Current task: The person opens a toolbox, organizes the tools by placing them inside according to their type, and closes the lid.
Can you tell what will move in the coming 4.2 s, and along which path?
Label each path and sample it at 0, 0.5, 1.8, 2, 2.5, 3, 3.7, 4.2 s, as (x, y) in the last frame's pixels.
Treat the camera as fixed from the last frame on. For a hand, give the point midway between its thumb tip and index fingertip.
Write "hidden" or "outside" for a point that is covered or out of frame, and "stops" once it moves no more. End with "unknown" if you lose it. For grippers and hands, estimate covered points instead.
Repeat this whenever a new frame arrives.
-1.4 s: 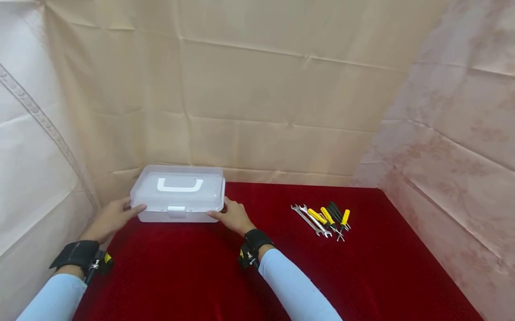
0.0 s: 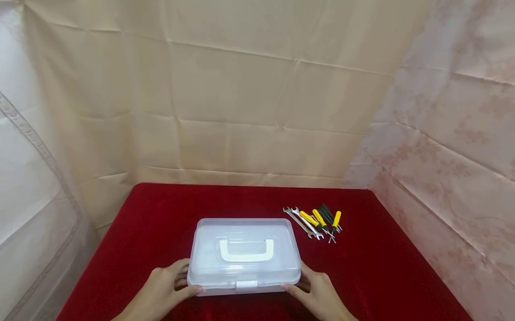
left hand: (202, 276) (211, 265) (209, 265) (208, 264) (205, 263) (204, 267) (206, 269) (204, 264)
right hand: (286, 270) (276, 297) (250, 294) (252, 297) (254, 310) (250, 311) (298, 269) (297, 264)

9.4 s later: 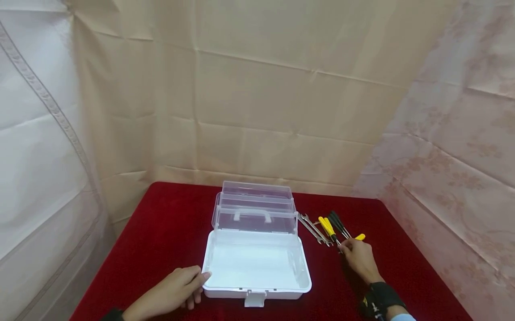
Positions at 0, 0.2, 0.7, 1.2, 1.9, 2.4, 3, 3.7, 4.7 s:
yellow-handled screwdriver: (328, 230) (328, 229) (328, 229) (325, 228) (319, 228) (315, 231) (312, 235) (308, 237) (305, 240)
right hand: (341, 247) (341, 247) (338, 246) (336, 247) (332, 246) (329, 248) (325, 251) (322, 254) (320, 257)

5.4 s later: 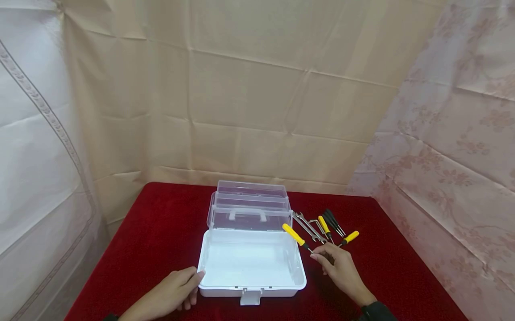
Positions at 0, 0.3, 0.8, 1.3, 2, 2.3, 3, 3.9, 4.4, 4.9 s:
yellow-handled screwdriver: (299, 239) (298, 240) (297, 240) (295, 241) (294, 240) (293, 240) (291, 241) (287, 243) (286, 244) (281, 246)
right hand: (314, 255) (313, 256) (313, 257) (311, 257) (310, 256) (309, 256) (307, 257) (303, 257) (302, 258) (298, 260)

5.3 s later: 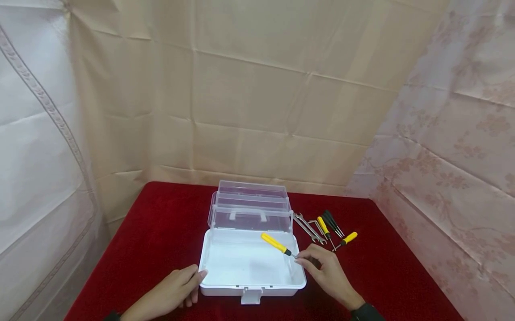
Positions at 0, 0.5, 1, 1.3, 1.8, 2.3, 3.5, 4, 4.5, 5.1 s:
yellow-handled screwdriver: (280, 247) (274, 251) (271, 253) (269, 255) (266, 258) (262, 260) (253, 277) (254, 282) (258, 274) (258, 274)
right hand: (296, 261) (292, 263) (288, 265) (287, 266) (284, 267) (282, 270) (275, 279) (276, 281) (316, 244) (342, 250)

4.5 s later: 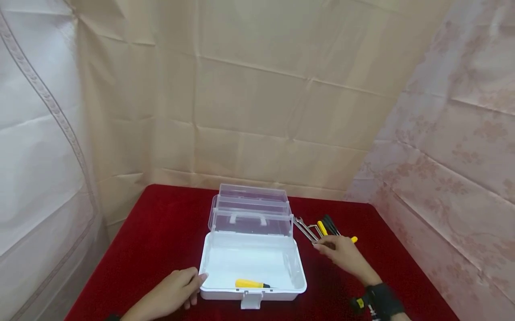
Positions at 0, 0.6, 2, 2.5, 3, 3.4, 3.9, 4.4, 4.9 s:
yellow-handled screwdriver: (353, 240) (348, 245) (346, 242) (341, 237) (337, 233) (337, 232) (332, 231) stops
right hand: (316, 248) (342, 254) (348, 261) (345, 258) (343, 255) (341, 253) stops

